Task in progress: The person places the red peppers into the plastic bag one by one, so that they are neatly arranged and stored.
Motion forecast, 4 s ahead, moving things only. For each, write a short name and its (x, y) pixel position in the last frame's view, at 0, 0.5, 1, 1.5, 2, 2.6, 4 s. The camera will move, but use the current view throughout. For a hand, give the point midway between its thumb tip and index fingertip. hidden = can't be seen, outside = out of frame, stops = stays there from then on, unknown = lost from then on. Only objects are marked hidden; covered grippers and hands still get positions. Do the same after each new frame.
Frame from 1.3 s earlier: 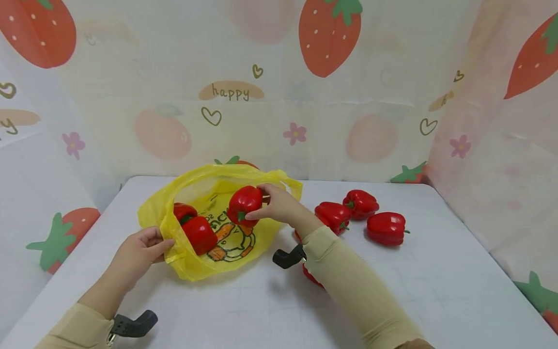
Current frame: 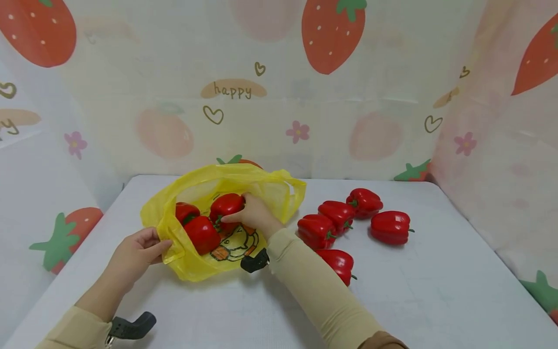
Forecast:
red bell pepper: (227, 209) (226, 211) (224, 209) (221, 208) (218, 210) stops
right hand: (232, 203) (231, 206) (230, 204) (228, 204) (229, 204) (229, 204) (249, 197)

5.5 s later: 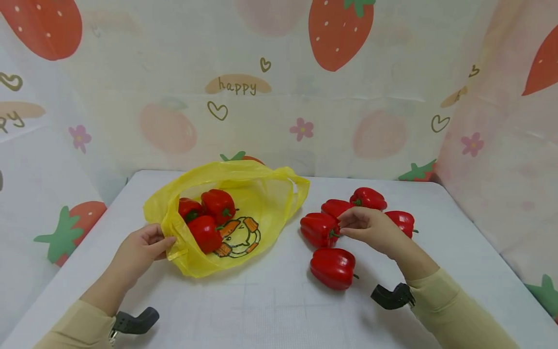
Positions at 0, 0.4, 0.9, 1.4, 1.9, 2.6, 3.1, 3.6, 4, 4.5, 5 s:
red bell pepper: (332, 269) (332, 269) (332, 269) (333, 270) (335, 270) (329, 243) (299, 227) (277, 215) (258, 214) (248, 214) (243, 215)
right hand: (332, 224) (338, 238) (336, 252) (332, 259) (333, 259) (328, 235) (300, 220) (279, 209) (261, 208) (250, 208) (245, 210)

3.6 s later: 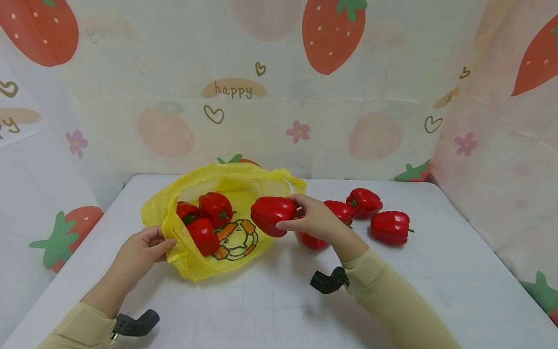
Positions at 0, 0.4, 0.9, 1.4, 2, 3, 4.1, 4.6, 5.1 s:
red bell pepper: (273, 215) (255, 215) (245, 216) (240, 217) (227, 217) (216, 210) (207, 202) stops
right hand: (276, 210) (258, 209) (247, 210) (242, 212) (230, 213) (219, 207) (223, 205) (227, 204) (238, 203)

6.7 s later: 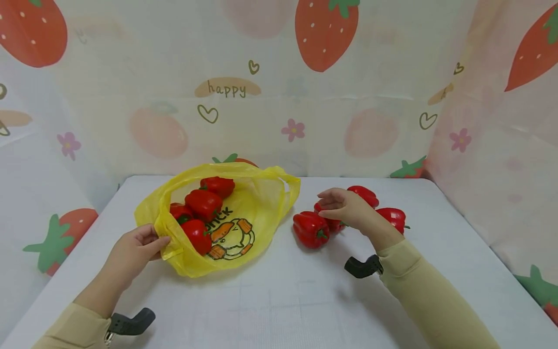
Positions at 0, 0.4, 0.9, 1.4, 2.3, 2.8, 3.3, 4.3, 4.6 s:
red bell pepper: (310, 230) (310, 230) (310, 230) (306, 230) (305, 231) (306, 231) (304, 229) (278, 215) (268, 214)
right hand: (312, 203) (317, 214) (312, 219) (305, 218) (304, 222) (308, 224) (307, 222) (284, 210) (275, 209)

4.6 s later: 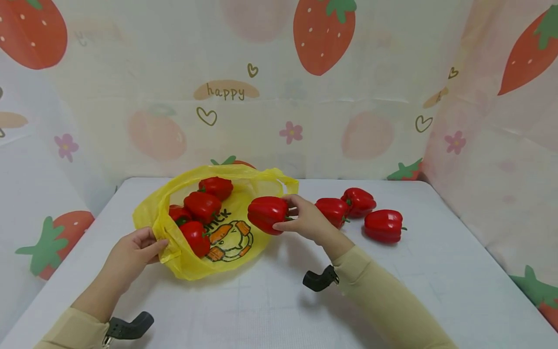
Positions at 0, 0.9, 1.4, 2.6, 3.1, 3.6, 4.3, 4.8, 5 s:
red bell pepper: (268, 214) (237, 221) (230, 223) (214, 219) stops
right hand: (273, 211) (242, 216) (235, 216) (218, 214) (214, 217) unknown

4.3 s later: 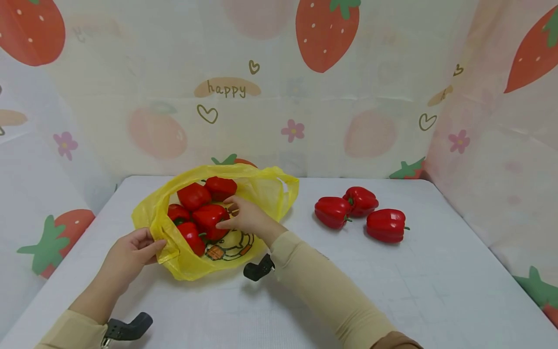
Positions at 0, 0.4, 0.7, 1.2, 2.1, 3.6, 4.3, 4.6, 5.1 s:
red bell pepper: (332, 212) (332, 212) (332, 212) (332, 212) (332, 212) (332, 217) (327, 223) (326, 224) (321, 222)
right hand: (221, 211) (230, 207) (238, 205) (267, 201) (319, 196) (330, 211) (327, 215) (327, 216) (322, 214)

